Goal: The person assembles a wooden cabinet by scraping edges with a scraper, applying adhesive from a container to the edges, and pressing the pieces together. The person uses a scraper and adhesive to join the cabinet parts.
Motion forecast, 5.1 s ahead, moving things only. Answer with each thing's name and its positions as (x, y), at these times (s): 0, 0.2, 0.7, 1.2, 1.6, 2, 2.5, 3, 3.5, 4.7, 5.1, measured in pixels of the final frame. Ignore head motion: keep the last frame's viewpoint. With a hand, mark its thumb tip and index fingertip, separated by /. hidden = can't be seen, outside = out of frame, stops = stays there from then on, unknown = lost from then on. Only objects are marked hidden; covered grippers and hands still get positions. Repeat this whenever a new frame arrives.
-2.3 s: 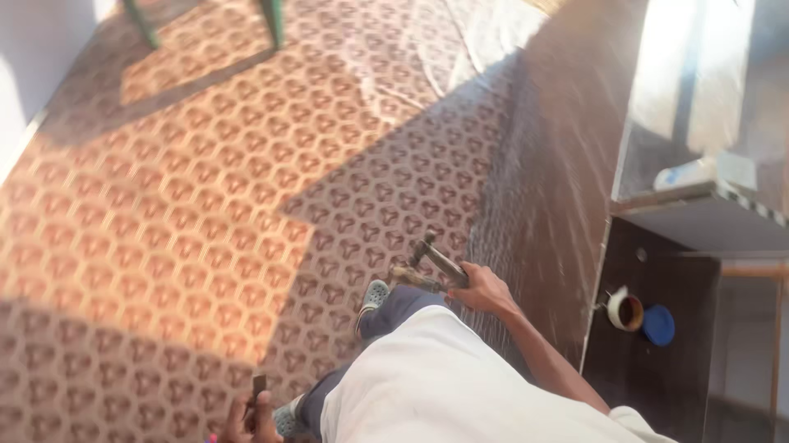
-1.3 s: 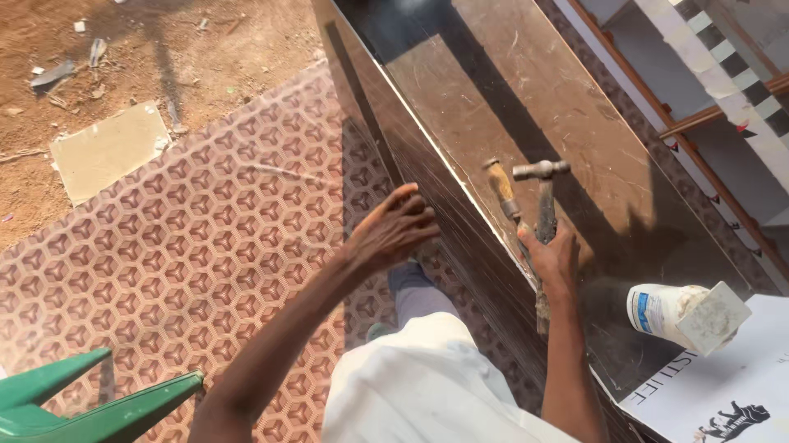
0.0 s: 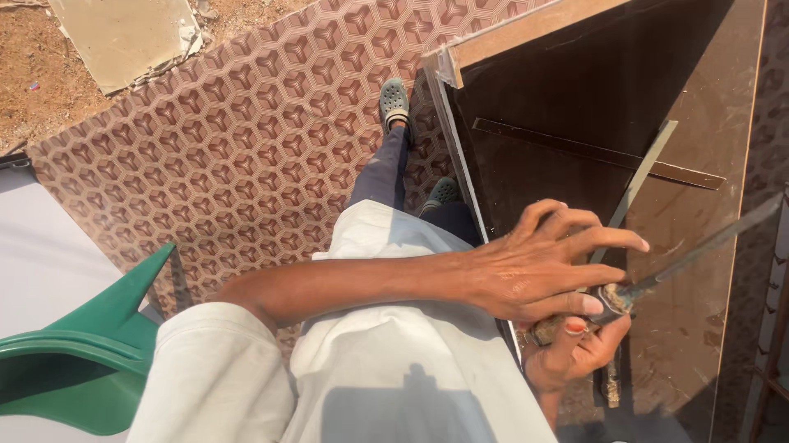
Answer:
wide chisel scraper with wooden handle: (660, 277) (566, 194) (523, 174) (520, 181) (514, 175) (508, 158) (529, 201) (520, 203) (513, 195) (382, 341) (349, 256)
left hand: (590, 309)/(608, 283) (466, 173)/(416, 80) (487, 142)/(447, 33) (486, 141)/(443, 27) (486, 132)/(445, 41) (481, 125)/(444, 34) (497, 184)/(431, 38) (512, 184)/(435, 35) (509, 155)/(434, 40) (413, 32)/(432, 14) outside
right hand: (573, 325)/(604, 282) (527, 254)/(586, 220) (519, 238)/(549, 192) (527, 250)/(544, 204) (520, 243)/(536, 192) (512, 237)/(540, 183) (560, 272)/(519, 229) (546, 274)/(511, 229) (537, 264)/(500, 221) (383, 374)/(355, 328) (282, 242)/(316, 215)

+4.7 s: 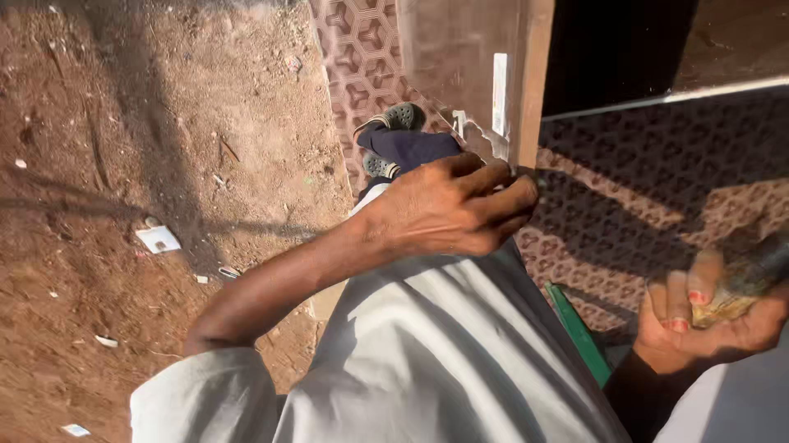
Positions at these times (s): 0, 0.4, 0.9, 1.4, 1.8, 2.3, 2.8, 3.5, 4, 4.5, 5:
wide chisel scraper with wooden handle: (746, 281) (642, 283) (401, 310) (400, 249) (400, 235) (404, 235) (403, 233) (423, 234) (405, 246) (387, 176) (386, 173)
left hand: (514, 217)/(506, 200) (490, 172)/(503, 168) (492, 211)/(547, 160) (467, 229)/(534, 144) (483, 220)/(558, 147) (476, 220)/(546, 150) (474, 212)/(536, 155) (484, 226)/(542, 156) (484, 210)/(540, 154) (471, 174)/(533, 128) (475, 175)/(533, 137)
right hand: (788, 295)/(715, 300) (613, 337)/(592, 294) (346, 277)/(371, 290) (335, 221)/(378, 258) (336, 207)/(376, 246) (335, 210)/(380, 246) (329, 216)/(385, 244) (369, 223)/(415, 247) (342, 246)/(383, 251) (327, 193)/(359, 193) (319, 186)/(358, 193)

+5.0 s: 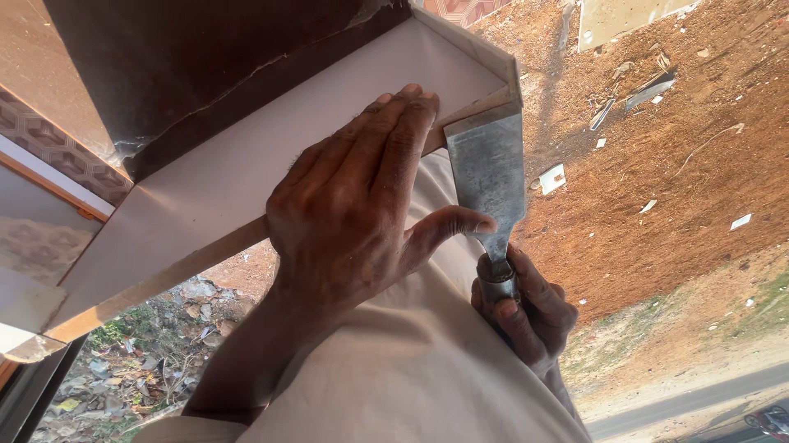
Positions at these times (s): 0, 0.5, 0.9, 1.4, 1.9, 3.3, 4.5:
wide chisel scraper with wooden handle: (492, 207) (472, 152) (570, 242) (558, 198) (554, 206) (545, 173) (671, 327)
left hand: (492, 221)/(426, 102) (487, 199)/(417, 107) (525, 231)/(419, 87) (564, 243)/(446, 81) (562, 237)/(455, 81) (548, 220)/(465, 77) (418, 159)/(465, 119)
right hand: (509, 299)/(514, 247) (512, 267)/(508, 211) (536, 296)/(570, 293) (523, 293)/(556, 274) (516, 294)/(549, 275) (503, 284)/(540, 264) (644, 312)/(681, 261)

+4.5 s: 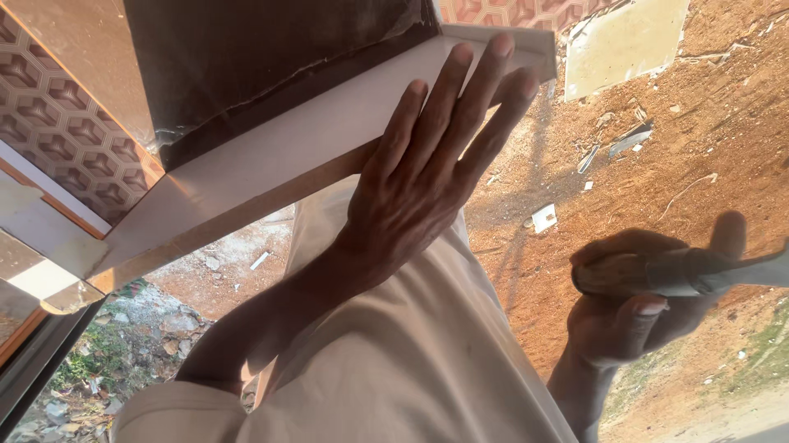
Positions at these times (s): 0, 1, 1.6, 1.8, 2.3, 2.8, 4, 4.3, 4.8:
wide chisel scraper with wooden handle: (709, 271) (350, 223) (426, 151) (388, 191) (410, 176) (394, 213) (404, 186) (397, 180) (404, 161)
left hand: (460, 126)/(516, 72) (317, 309)/(293, 254) (378, 241)/(359, 192) (352, 250)/(334, 207) (362, 262)/(334, 220) (339, 292)/(332, 252) (366, 267)/(346, 241) (356, 266)/(337, 237) (364, 253)/(351, 233)
right hand: (683, 256)/(711, 211) (382, 184)/(373, 220) (449, 122)/(416, 167) (427, 139)/(402, 178) (441, 134)/(415, 184) (475, 139)/(432, 176) (452, 148)/(449, 202) (462, 136)/(454, 193) (456, 137)/(454, 194)

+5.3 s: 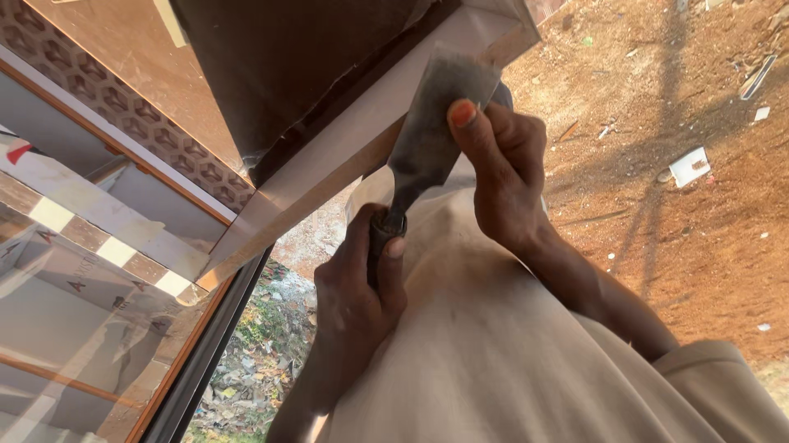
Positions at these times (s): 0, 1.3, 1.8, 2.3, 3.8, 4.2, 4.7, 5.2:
wide chisel scraper with wooden handle: (422, 158) (427, 142) (432, 164) (458, 151) (445, 139) (443, 142) (446, 135) (264, 125)
left hand: (391, 249)/(382, 226) (405, 233)/(398, 216) (414, 239)/(405, 215) (429, 236)/(417, 207) (414, 225)/(404, 196) (413, 232)/(389, 198) (419, 232)/(398, 203) (274, 250)/(317, 212)
right hand: (457, 119)/(451, 173) (483, 99)/(466, 166) (487, 106)/(481, 166) (511, 86)/(490, 154) (507, 77)/(488, 148) (508, 71)/(489, 74) (508, 67)/(472, 58) (515, 75)/(476, 95)

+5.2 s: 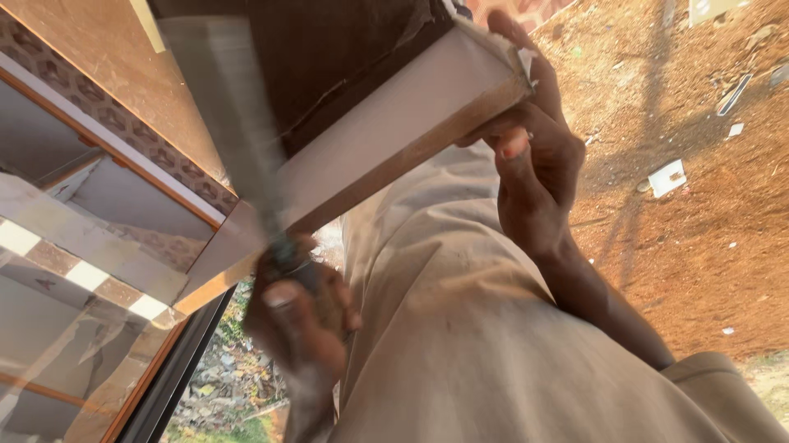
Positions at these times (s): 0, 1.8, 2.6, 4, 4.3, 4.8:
wide chisel scraper with wooden handle: (253, 166) hidden outside stops
edge banding strip with pale backing: (149, 25) hidden outside (158, 373) (166, 356) (153, 366)

